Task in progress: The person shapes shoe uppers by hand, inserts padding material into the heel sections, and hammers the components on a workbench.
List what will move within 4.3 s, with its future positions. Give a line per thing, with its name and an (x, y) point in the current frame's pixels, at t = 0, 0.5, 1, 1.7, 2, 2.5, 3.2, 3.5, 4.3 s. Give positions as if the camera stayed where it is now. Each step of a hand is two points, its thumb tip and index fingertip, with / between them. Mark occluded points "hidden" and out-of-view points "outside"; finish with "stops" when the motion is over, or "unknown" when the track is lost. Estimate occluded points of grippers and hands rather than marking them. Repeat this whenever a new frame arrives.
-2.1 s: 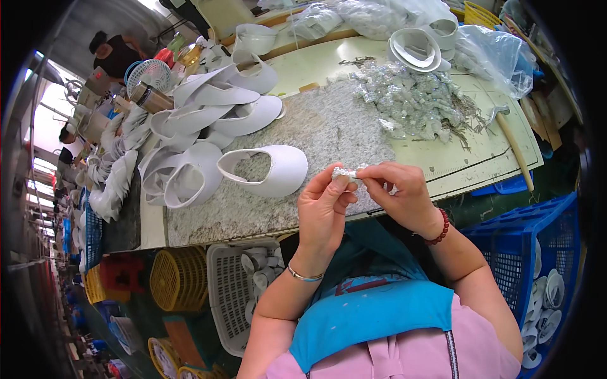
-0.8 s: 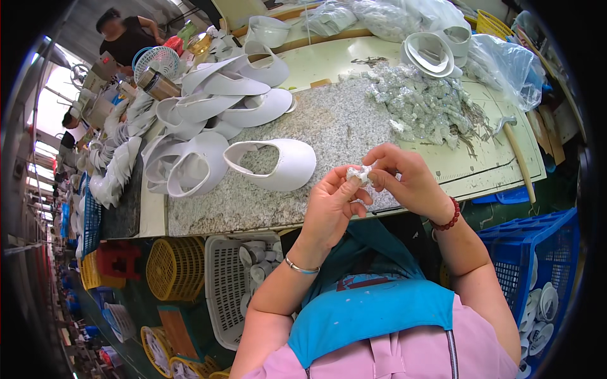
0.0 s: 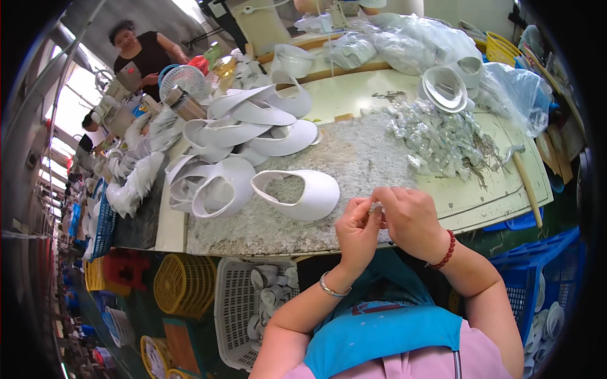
right hand: (386, 215)/(383, 204) (386, 211)/(383, 198) (388, 211)/(383, 199) (392, 206)/(381, 194) (394, 202)/(380, 193) (388, 212)/(380, 195) (388, 214)/(380, 197) (388, 210)/(379, 199) (393, 214)/(385, 201)

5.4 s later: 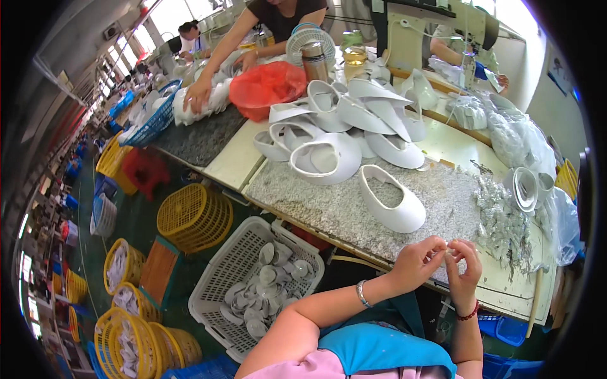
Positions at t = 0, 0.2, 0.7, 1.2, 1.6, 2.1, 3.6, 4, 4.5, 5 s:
white shoe upper: (393, 200) (393, 200) (393, 200) (393, 200) (393, 200) (399, 198) (461, 230) (464, 241) (471, 236) (475, 234)
small silver-white bow: (448, 249) (448, 249) (447, 256) (446, 259) (449, 261) (460, 263) hidden (470, 266) (463, 254) (464, 256)
left hand: (442, 252)/(443, 246) (440, 249)/(441, 246) (439, 255)/(441, 248) (438, 259)/(445, 245) (433, 257)/(442, 249) (403, 234)/(405, 202) (446, 224)/(450, 225) (449, 245)/(452, 233) (451, 251)/(453, 228) (452, 250)/(459, 243)
right hand: (446, 257)/(452, 244) (446, 256)/(451, 241) (443, 261)/(447, 249) (445, 261)/(449, 255) (443, 259)/(450, 254) (451, 263)/(456, 257) (444, 271)/(447, 265) (461, 261)/(467, 249) (455, 250)/(467, 239) (455, 256)/(465, 246)

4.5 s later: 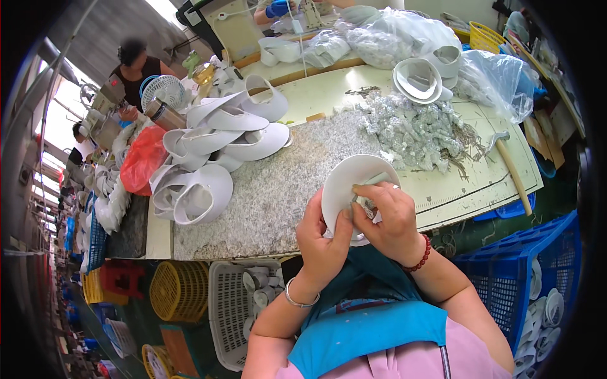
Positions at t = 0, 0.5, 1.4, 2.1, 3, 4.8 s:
white shoe upper: (353, 188) (356, 183) (363, 190) (362, 190) (361, 189) (365, 198)
small silver-white bow: (366, 205) (369, 206) (375, 213) (377, 204) (372, 203) (385, 192)
left hand: (349, 210)/(338, 187) (350, 209)/(351, 200) (353, 219)/(358, 207) (354, 213)/(352, 200) (357, 216)/(356, 200) (373, 203)/(371, 190)
right hand: (356, 205)/(359, 189) (359, 211)/(361, 197) (369, 219)/(364, 204) (368, 204)/(371, 194) (371, 206)/(368, 189) (384, 199)/(397, 181)

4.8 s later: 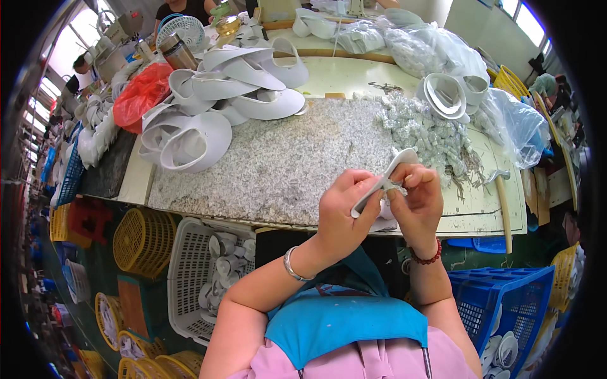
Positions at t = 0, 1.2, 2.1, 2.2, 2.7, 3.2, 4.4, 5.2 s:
white shoe upper: (382, 185) (381, 199) (354, 186) (355, 186) (356, 186) (356, 177) (353, 180) (358, 181)
left hand: (379, 194)/(381, 181) (371, 198)/(381, 179) (329, 224)/(345, 207) (330, 228)/(345, 207) (340, 230)/(347, 205) (340, 224)/(346, 200) (343, 225)/(347, 197) (348, 218)/(352, 192)
right hand: (389, 193)/(408, 179) (385, 197)/(392, 185) (378, 224)/(369, 205) (376, 222)/(366, 201) (364, 224)/(360, 207) (365, 222)/(359, 199) (365, 220)/(357, 202) (493, 194)/(497, 183)

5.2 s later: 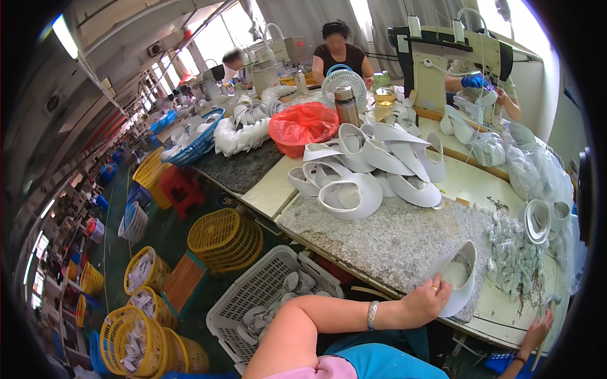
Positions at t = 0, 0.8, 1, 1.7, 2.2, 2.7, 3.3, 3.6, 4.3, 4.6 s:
white shoe upper: (455, 277) (454, 277) (460, 284) (452, 275) (459, 274) (457, 270) (344, 135) (329, 135) (318, 134) (318, 134)
white shoe upper: (537, 221) (537, 221) (537, 221) (537, 221) (537, 221) (537, 221) (537, 221) (537, 221) (529, 211) (508, 224)
wooden-handled hammer: (545, 327) hidden hidden (476, 294) (482, 288) (471, 298) (550, 316) (543, 321) hidden hidden
left hand: (435, 304)/(447, 284) (436, 304)/(447, 285) (436, 312)/(451, 293) (428, 302)/(438, 288) (433, 302)/(440, 289) (435, 298)/(446, 276) (353, 159)/(342, 142) (357, 164)/(351, 144) (445, 273)/(456, 255) (463, 257)/(471, 209)

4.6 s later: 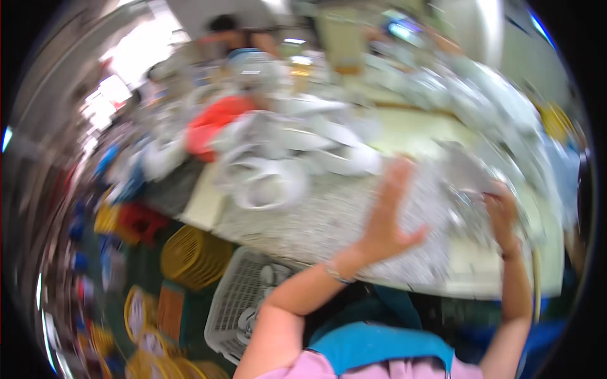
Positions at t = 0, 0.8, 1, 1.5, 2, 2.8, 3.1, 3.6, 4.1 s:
white shoe upper: (469, 172) (365, 192) stops
small silver-white bow: hidden hidden hidden (457, 216) (429, 242) (419, 237) (415, 227) (424, 238) (426, 242)
left hand: (419, 226)/(413, 171) (432, 242)/(441, 224) (459, 232)/(459, 223) (458, 212)/(457, 210) (426, 238)/(435, 223) (411, 231)/(416, 223) (413, 227)/(423, 218) (425, 236)/(433, 228) (423, 240)/(430, 238)
right hand: (487, 199)/(488, 186) (506, 232)/(510, 224) (506, 238)/(513, 226) (501, 239)/(507, 235) (504, 237)/(506, 237) (510, 237)/(511, 236) (510, 235)/(512, 237) (457, 256)/(454, 249) (434, 253)/(432, 249)

